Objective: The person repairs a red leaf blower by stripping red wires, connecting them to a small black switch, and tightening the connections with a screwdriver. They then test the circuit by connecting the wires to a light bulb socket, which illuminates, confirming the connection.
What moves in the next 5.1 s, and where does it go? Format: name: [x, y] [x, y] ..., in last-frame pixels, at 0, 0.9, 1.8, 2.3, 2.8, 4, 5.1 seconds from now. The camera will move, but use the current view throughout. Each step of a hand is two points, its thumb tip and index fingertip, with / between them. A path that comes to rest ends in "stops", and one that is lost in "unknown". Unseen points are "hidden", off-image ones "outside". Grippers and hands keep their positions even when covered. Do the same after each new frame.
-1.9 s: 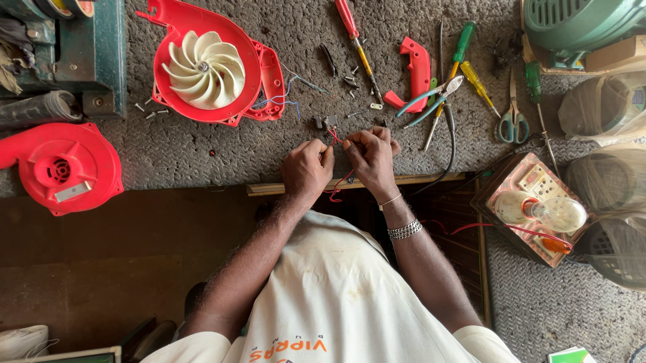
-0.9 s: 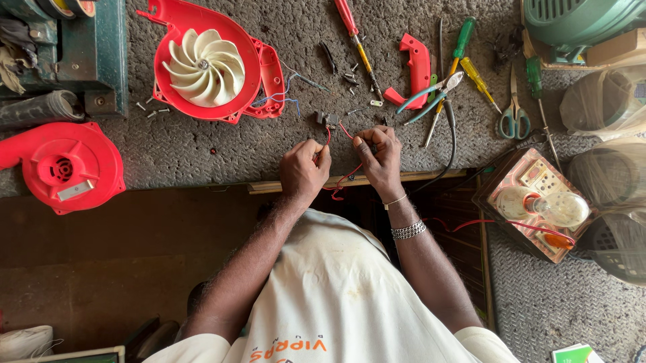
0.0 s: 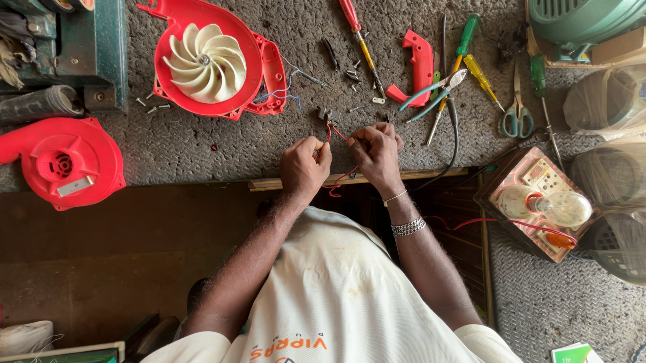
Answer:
red test wire with orange plug: [340, 177] [340, 178] [342, 176] [341, 176] [345, 179] [424, 229] [462, 252]
left hand: [328, 145]/[318, 153] [327, 145]/[318, 154] [327, 144]/[317, 153] [327, 142]/[317, 152] [329, 145]/[321, 152] [397, 195]/[395, 199] [390, 199]/[385, 206]
right hand: [349, 144]/[353, 139] [349, 142]/[353, 138] [350, 141]/[353, 138] [351, 140]/[354, 136] [353, 146]/[356, 142] [550, 275]/[551, 275] [568, 292]/[578, 291]

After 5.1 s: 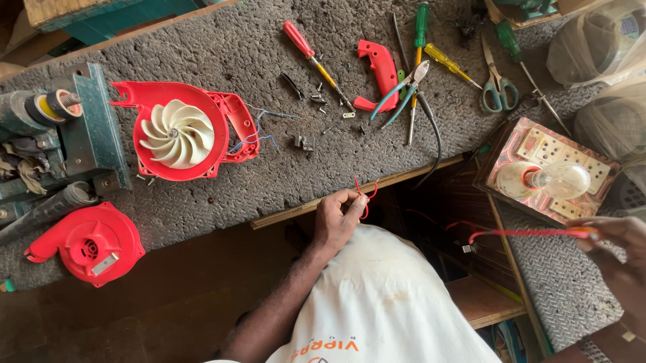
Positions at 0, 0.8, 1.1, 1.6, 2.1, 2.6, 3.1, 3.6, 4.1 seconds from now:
small black switch: [303, 143] [303, 143] [303, 143] [303, 143] [303, 143] [303, 143] [310, 150] [311, 155] [312, 157]
red test wire with orange plug: [454, 227] [318, 218] [384, 215] [529, 25] [438, 41] [444, 37] stops
thin blue wire: [258, 139] [258, 139] [258, 139] [258, 139] [258, 139] [258, 139] [258, 139] [265, 147] [264, 152]
left hand: [365, 198]/[364, 206] [281, 224]/[326, 198] [324, 251]/[338, 207] [324, 181]/[313, 156] [287, 193]/[279, 181] [293, 172]/[285, 162] [301, 168]/[288, 151] [299, 170]/[292, 153] [299, 164]/[299, 158]
right hand: [573, 236]/[583, 231] [332, 241]/[333, 232] [419, 206]/[413, 198] [491, 51]/[507, 39] [447, 22]/outside [304, 117]/[298, 111] [331, 156]/[304, 141] [319, 165]/[306, 147] [319, 167]/[320, 147]

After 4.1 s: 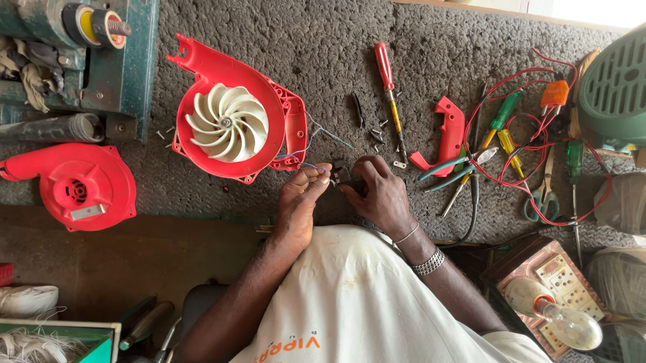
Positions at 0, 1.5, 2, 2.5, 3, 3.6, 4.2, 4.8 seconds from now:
left hand: [325, 179]/[327, 171] [325, 177]/[324, 172] [327, 178]/[326, 174] [327, 179]/[327, 176] [331, 179]/[331, 176] [337, 188]/[334, 174] stops
right hand: [343, 190]/[354, 171] [345, 196]/[361, 169] [345, 196]/[362, 169] [345, 195]/[361, 168] [344, 196]/[358, 167] [342, 194]/[357, 168] [373, 157]/[374, 145] [341, 144]/[342, 129]

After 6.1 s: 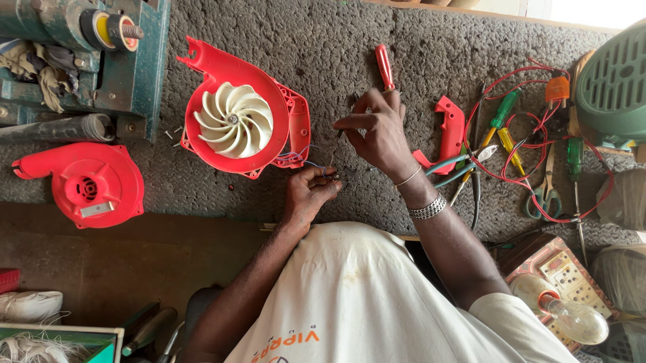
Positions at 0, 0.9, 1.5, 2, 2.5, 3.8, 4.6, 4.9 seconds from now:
small black switch: [334, 177] [341, 177] [339, 176] [340, 174] [344, 173] [341, 167] [341, 166] [347, 162]
yellow screwdriver: [511, 153] [511, 153] [511, 153] [511, 153] [511, 153] [511, 153] [521, 135] [525, 128]
thin grey wire: hidden [331, 128] [320, 134] [319, 142] [329, 136] [323, 133] [323, 133] [328, 126]
left hand: [338, 186]/[334, 173] [341, 185]/[340, 171] [341, 184]/[340, 173] [342, 184]/[340, 171] [339, 180]/[339, 164] [334, 171]/[334, 158] [335, 170]/[336, 155] [342, 169]/[343, 152]
right hand: [348, 132]/[337, 125] [337, 140]/[333, 113] [330, 151]/[321, 128] [331, 158]/[319, 136] [353, 148]/[347, 129] [507, 141]/[512, 132] [504, 140]/[507, 127] [513, 135]/[527, 113]

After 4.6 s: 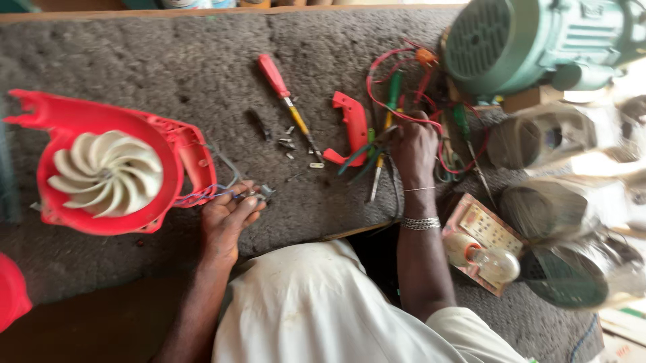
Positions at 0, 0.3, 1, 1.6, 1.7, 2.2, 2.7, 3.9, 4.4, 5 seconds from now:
yellow screwdriver: [415, 119] [415, 113] [401, 148] [274, 191] [273, 191] [255, 197] [255, 201] [256, 196] [260, 164] [260, 158]
thin blue wire: [210, 195] [222, 188] [220, 189] [217, 193] [216, 194] [216, 193] [216, 190] [217, 187] [216, 187] [221, 180]
thin grey wire: [229, 166] [234, 157] [240, 161] [235, 162] [235, 161] [234, 160] [233, 156] [235, 154] [231, 153] [233, 147]
right hand: [400, 128]/[399, 117] [407, 121]/[412, 99] [420, 142]/[415, 135] [274, 193]/[276, 176] [273, 194]/[275, 178] [258, 207]/[256, 194] [255, 207]/[252, 199] [261, 197]/[263, 181] [248, 185]/[250, 178] [247, 179]/[249, 175]

